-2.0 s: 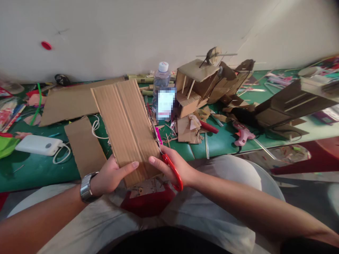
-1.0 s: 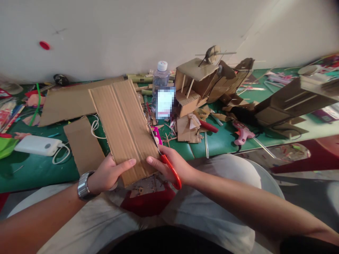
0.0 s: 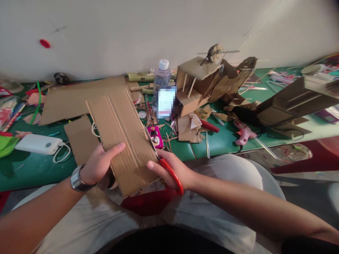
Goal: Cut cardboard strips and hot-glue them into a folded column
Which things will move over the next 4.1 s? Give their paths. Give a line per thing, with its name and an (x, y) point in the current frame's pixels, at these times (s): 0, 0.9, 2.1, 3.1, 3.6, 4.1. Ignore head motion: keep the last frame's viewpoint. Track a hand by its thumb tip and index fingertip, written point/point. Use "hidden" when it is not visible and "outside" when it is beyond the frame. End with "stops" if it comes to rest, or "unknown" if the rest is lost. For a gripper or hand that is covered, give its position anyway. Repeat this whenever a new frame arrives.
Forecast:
creased rectangular cardboard piece: (122, 138) (122, 137) (120, 138) (124, 143) (126, 147) (126, 146)
left hand: (127, 142)/(127, 138) (126, 142)/(127, 139) (125, 144)/(126, 138) (132, 150)/(132, 141) (134, 153)/(135, 143) (134, 152)/(135, 144)
right hand: (144, 167)/(150, 167) (142, 170)/(151, 167) (143, 166)/(153, 167) (145, 161)/(153, 167) (145, 159)/(157, 166) (144, 160)/(157, 166)

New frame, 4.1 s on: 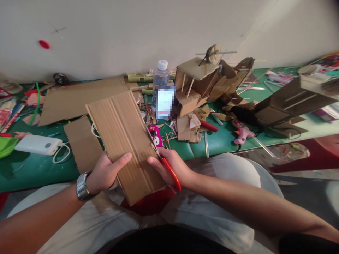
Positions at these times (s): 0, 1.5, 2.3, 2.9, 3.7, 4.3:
creased rectangular cardboard piece: (126, 146) (131, 149) (131, 149) (135, 152) (125, 144) (132, 148)
red-handled scissors: (161, 159) (162, 157) (162, 157) (163, 156) (167, 148) (171, 147)
left hand: (134, 152)/(135, 144) (136, 153)/(137, 143) (136, 152)/(135, 141) (140, 159)/(143, 147) (129, 148)/(130, 141) (135, 156)/(139, 142)
right hand: (143, 159)/(156, 165) (143, 162)/(158, 164) (143, 159)/(156, 165) (143, 162)/(152, 160) (154, 144)/(161, 154) (159, 144)/(160, 151)

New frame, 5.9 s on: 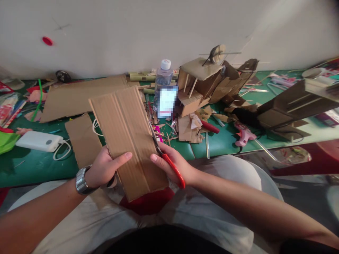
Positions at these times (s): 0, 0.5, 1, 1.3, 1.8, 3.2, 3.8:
creased rectangular cardboard piece: (130, 142) (129, 147) (130, 150) (130, 150) (132, 151) (142, 160) (131, 149)
red-handled scissors: (163, 155) (163, 155) (163, 154) (162, 155) (163, 155) (169, 149) (162, 154)
left hand: (134, 151)/(135, 140) (137, 157)/(140, 147) (137, 156)/(140, 146) (137, 156)/(140, 147) (140, 161)/(143, 148) (148, 171)/(153, 157) (140, 160)/(142, 144)
right hand: (149, 157)/(147, 153) (147, 157)/(154, 159) (145, 157)/(156, 160) (146, 156)/(156, 161) (145, 160)/(154, 158) (152, 149)/(148, 145) (146, 157)/(155, 159)

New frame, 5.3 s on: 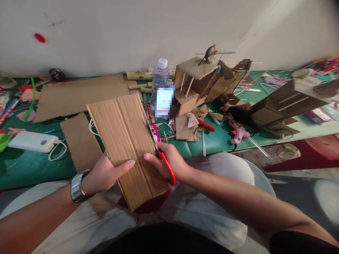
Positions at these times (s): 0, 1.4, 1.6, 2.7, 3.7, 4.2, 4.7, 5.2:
creased rectangular cardboard piece: (128, 150) (121, 138) (123, 142) (127, 147) (132, 150) (132, 150) (136, 153) (137, 155)
red-handled scissors: (159, 153) (153, 144) (156, 143) (156, 145) (160, 146) (161, 146) stops
left hand: (135, 158)/(138, 142) (129, 148)/(129, 136) (132, 153)/(132, 139) (136, 156)/(137, 145) (140, 161)/(140, 148) (141, 164)/(142, 150) (143, 166)/(147, 158) (143, 168)/(146, 159)
right hand: (140, 157)/(157, 159) (145, 162)/(143, 139) (148, 152)/(144, 140) (146, 151)/(154, 154) (148, 152)/(152, 151) (147, 148)/(163, 154) (148, 148)/(158, 152) (149, 146)/(160, 152)

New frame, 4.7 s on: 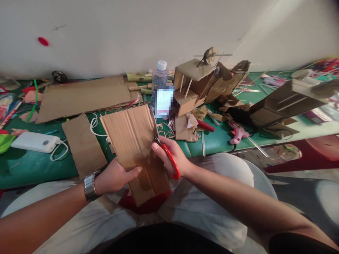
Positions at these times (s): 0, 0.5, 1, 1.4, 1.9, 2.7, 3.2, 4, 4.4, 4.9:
creased rectangular cardboard piece: (136, 153) (137, 155) (136, 155) (140, 160) (138, 156) (138, 157) (141, 161) stops
left hand: (143, 166)/(147, 158) (143, 167)/(146, 159) (144, 168)/(148, 159) (146, 171)/(151, 163) (142, 167)/(147, 155) (144, 170)/(149, 162) (145, 171)/(151, 161) (143, 168)/(149, 154) (144, 170)/(150, 159) (145, 170)/(150, 157)

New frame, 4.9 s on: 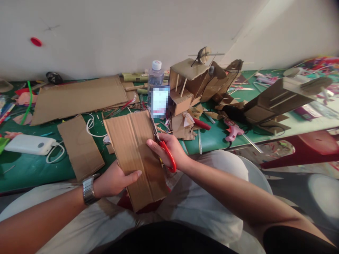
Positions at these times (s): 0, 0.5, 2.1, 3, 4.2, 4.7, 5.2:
creased rectangular cardboard piece: (136, 159) (141, 164) (114, 170) (109, 139) (100, 137) (104, 138) (109, 143)
red-handled scissors: (161, 143) (166, 141) (169, 133) (147, 147) (145, 150) (147, 148) (148, 147)
left hand: (142, 169)/(147, 156) (144, 175)/(148, 164) (117, 139)/(120, 144) (110, 137)/(104, 130) (104, 139)/(99, 132) (109, 143)/(106, 134) (113, 148)/(113, 137)
right hand: (144, 142)/(159, 150) (148, 137)/(164, 145) (158, 139)/(161, 121) (142, 160)/(143, 144) (147, 158)/(140, 141) (147, 156)/(140, 140) (145, 157)/(139, 140)

